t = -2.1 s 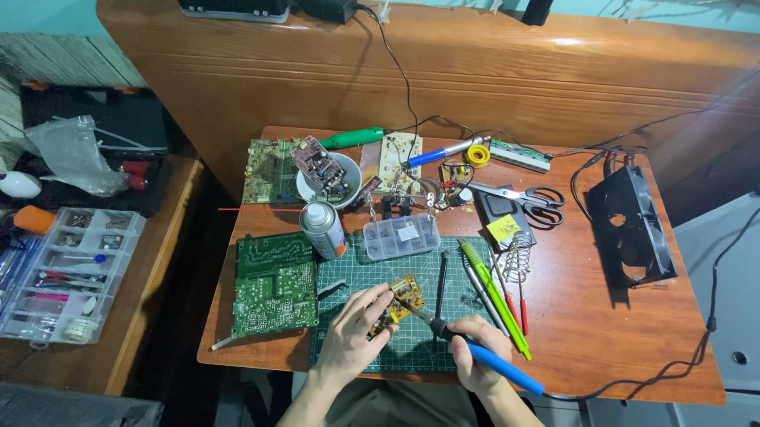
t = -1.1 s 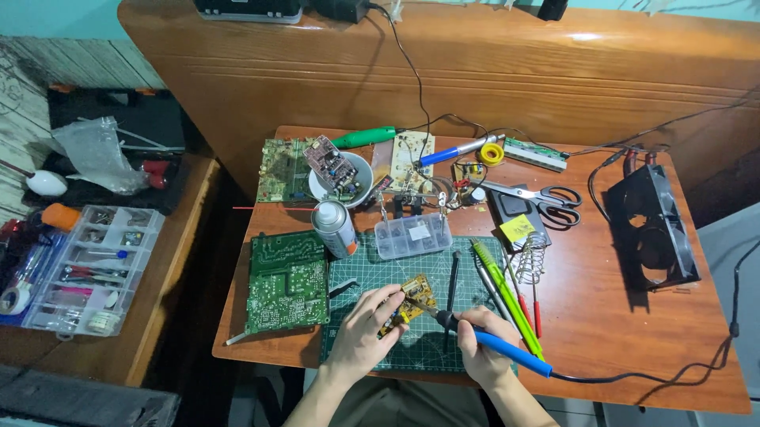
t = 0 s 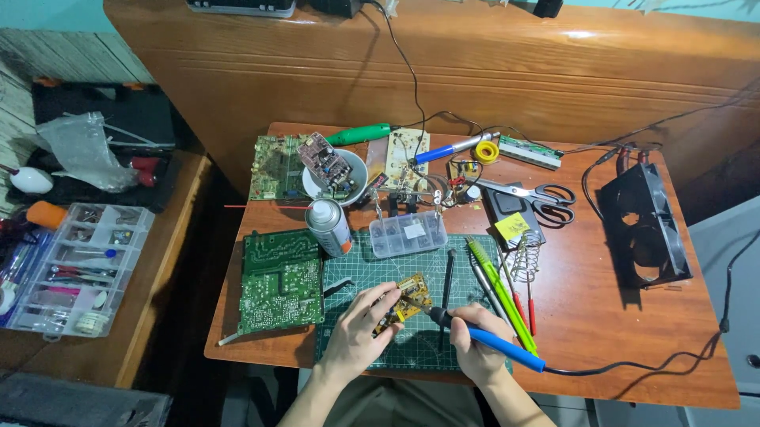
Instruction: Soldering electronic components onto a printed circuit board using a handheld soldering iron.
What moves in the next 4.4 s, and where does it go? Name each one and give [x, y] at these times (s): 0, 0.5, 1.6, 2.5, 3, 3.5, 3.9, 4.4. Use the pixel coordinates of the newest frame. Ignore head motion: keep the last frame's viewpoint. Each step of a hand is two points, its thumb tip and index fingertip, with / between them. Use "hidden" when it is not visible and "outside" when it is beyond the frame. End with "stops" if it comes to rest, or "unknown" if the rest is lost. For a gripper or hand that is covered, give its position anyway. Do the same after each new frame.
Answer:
blue-handled soldering iron: [474, 333] [477, 336] [478, 332] [475, 333] [477, 334] [476, 333] [487, 343] [484, 344]
left hand: [399, 324]/[396, 292] [399, 325]/[397, 292] [399, 326]/[397, 291] [398, 326]/[397, 290] [398, 326]/[397, 291] [398, 327]/[394, 289] [400, 327]/[394, 286] [402, 330]/[388, 278]
right hand: [456, 320]/[449, 318] [460, 320]/[453, 320] [463, 318]/[452, 318] [458, 318]/[449, 319] [460, 318]/[450, 317] [460, 319]/[449, 314] [472, 327]/[461, 325] [468, 326]/[459, 330]

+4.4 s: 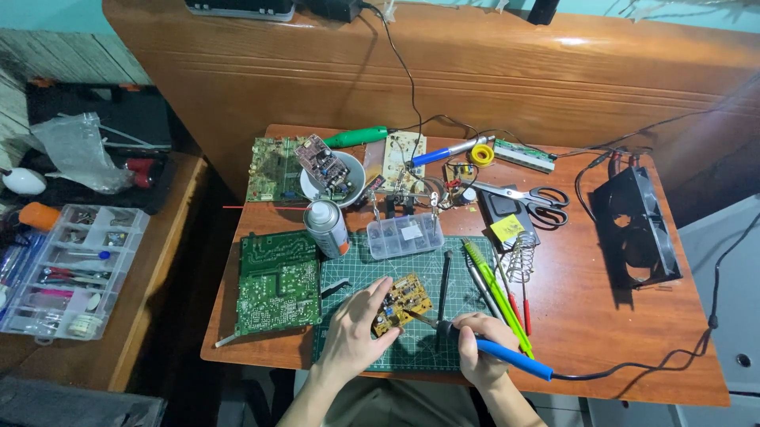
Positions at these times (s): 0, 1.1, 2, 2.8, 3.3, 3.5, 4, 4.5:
blue-handled soldering iron: [480, 344] [467, 342] [465, 341] [468, 346] stops
left hand: [398, 331]/[385, 279] [397, 331]/[394, 288] [399, 332]/[385, 277] [399, 332]/[384, 276] [398, 333]/[388, 280] [398, 332]/[389, 279] [399, 332]/[391, 279] [396, 332]/[400, 290]
right hand: [464, 326]/[455, 330] [450, 325]/[442, 325] [448, 326]/[442, 325] [451, 327]/[446, 335] [448, 330]/[443, 329] [447, 328]/[441, 327] [455, 329]/[449, 333] [456, 329]/[449, 335]

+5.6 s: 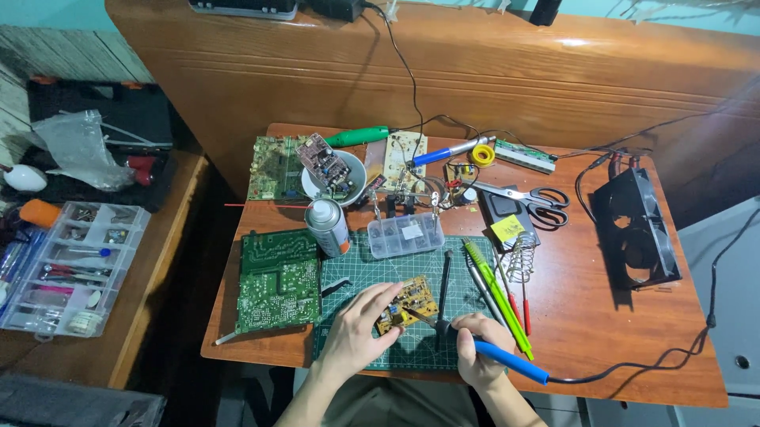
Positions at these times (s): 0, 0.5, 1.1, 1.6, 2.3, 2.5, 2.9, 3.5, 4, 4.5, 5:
blue-handled soldering iron: [476, 345] [480, 347] [484, 352] [460, 350] [466, 353] stops
right hand: [462, 329]/[455, 333] [465, 329]/[458, 333] [468, 335]/[459, 337] [444, 333]/[438, 335] [448, 337]/[444, 341] [454, 332]/[448, 335] [456, 330]/[451, 339] stops

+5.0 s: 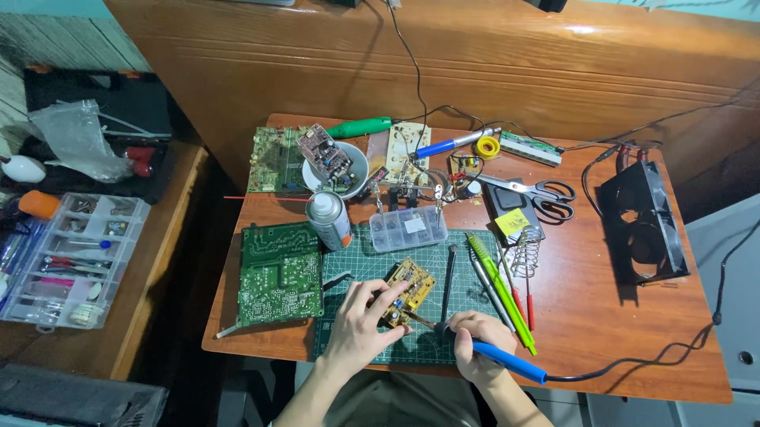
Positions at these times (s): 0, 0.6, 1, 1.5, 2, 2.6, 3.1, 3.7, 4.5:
blue-handled soldering iron: [475, 346] [472, 348] [472, 346] [471, 349] [471, 351] [488, 349] [490, 349] [474, 349] [477, 351]
left hand: [405, 326]/[404, 282] [404, 326]/[403, 284] [404, 327]/[402, 283] [404, 326]/[403, 283] [404, 327]/[403, 284] [404, 324]/[399, 284] [397, 324]/[400, 284] [396, 319]/[417, 305] [399, 318]/[408, 294]
right hand: [460, 326]/[455, 336] [457, 329]/[450, 334] [458, 328]/[451, 332] [456, 333]/[449, 336] [456, 338]/[448, 337] [473, 333]/[462, 332] [476, 333]/[466, 332] [460, 331]/[453, 333] [462, 330]/[456, 335]

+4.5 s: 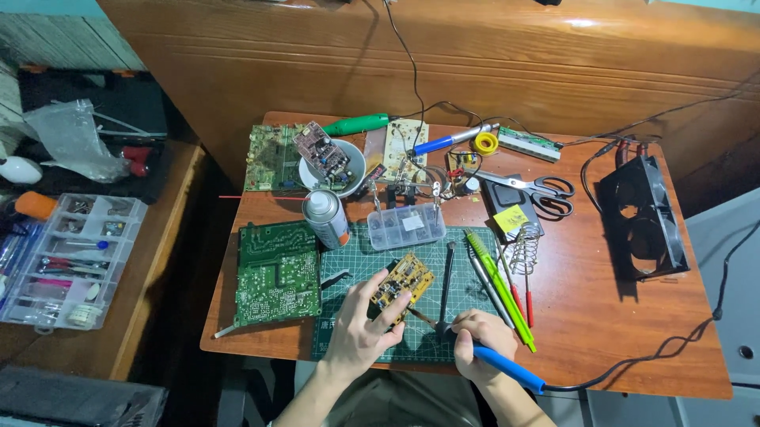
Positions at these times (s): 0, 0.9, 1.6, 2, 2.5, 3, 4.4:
left hand: [398, 316]/[406, 293] [396, 316]/[408, 298] [398, 319]/[414, 308] [398, 317]/[410, 300] [398, 320]/[412, 308] [393, 319]/[415, 312] [399, 320]/[402, 286]

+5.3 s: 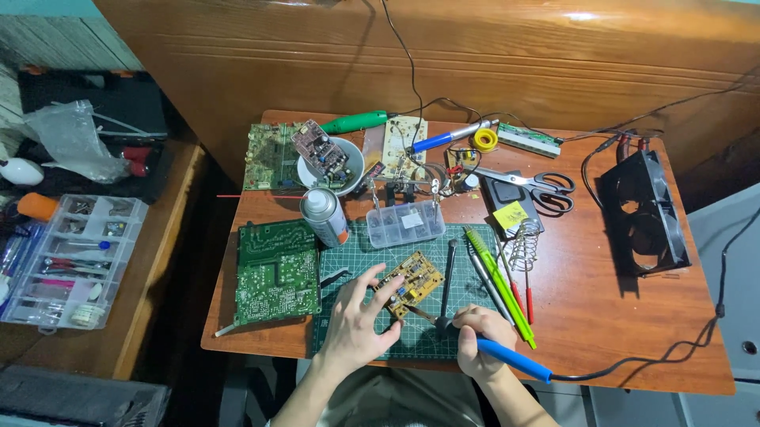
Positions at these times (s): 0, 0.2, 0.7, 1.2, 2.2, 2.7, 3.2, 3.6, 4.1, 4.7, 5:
blue-handled soldering iron: [477, 344] [473, 341] [490, 341] [507, 330] [496, 325] [491, 341] [486, 340] stops
small yellow circuit board: [408, 285] [408, 284] [401, 282] [400, 282] [396, 296] stops
left hand: [399, 322]/[400, 278] [400, 321]/[398, 276] [404, 310]/[410, 290] [413, 329]/[402, 284] [403, 319]/[398, 271] [399, 307]/[396, 275] [399, 308]/[394, 276] [401, 314]/[390, 272] stops
right hand: [465, 326]/[454, 325] [459, 325]/[449, 326] [477, 323]/[467, 325] [499, 312]/[485, 307] [478, 309]/[483, 307] [476, 321]/[473, 325] [470, 322]/[470, 323] stops

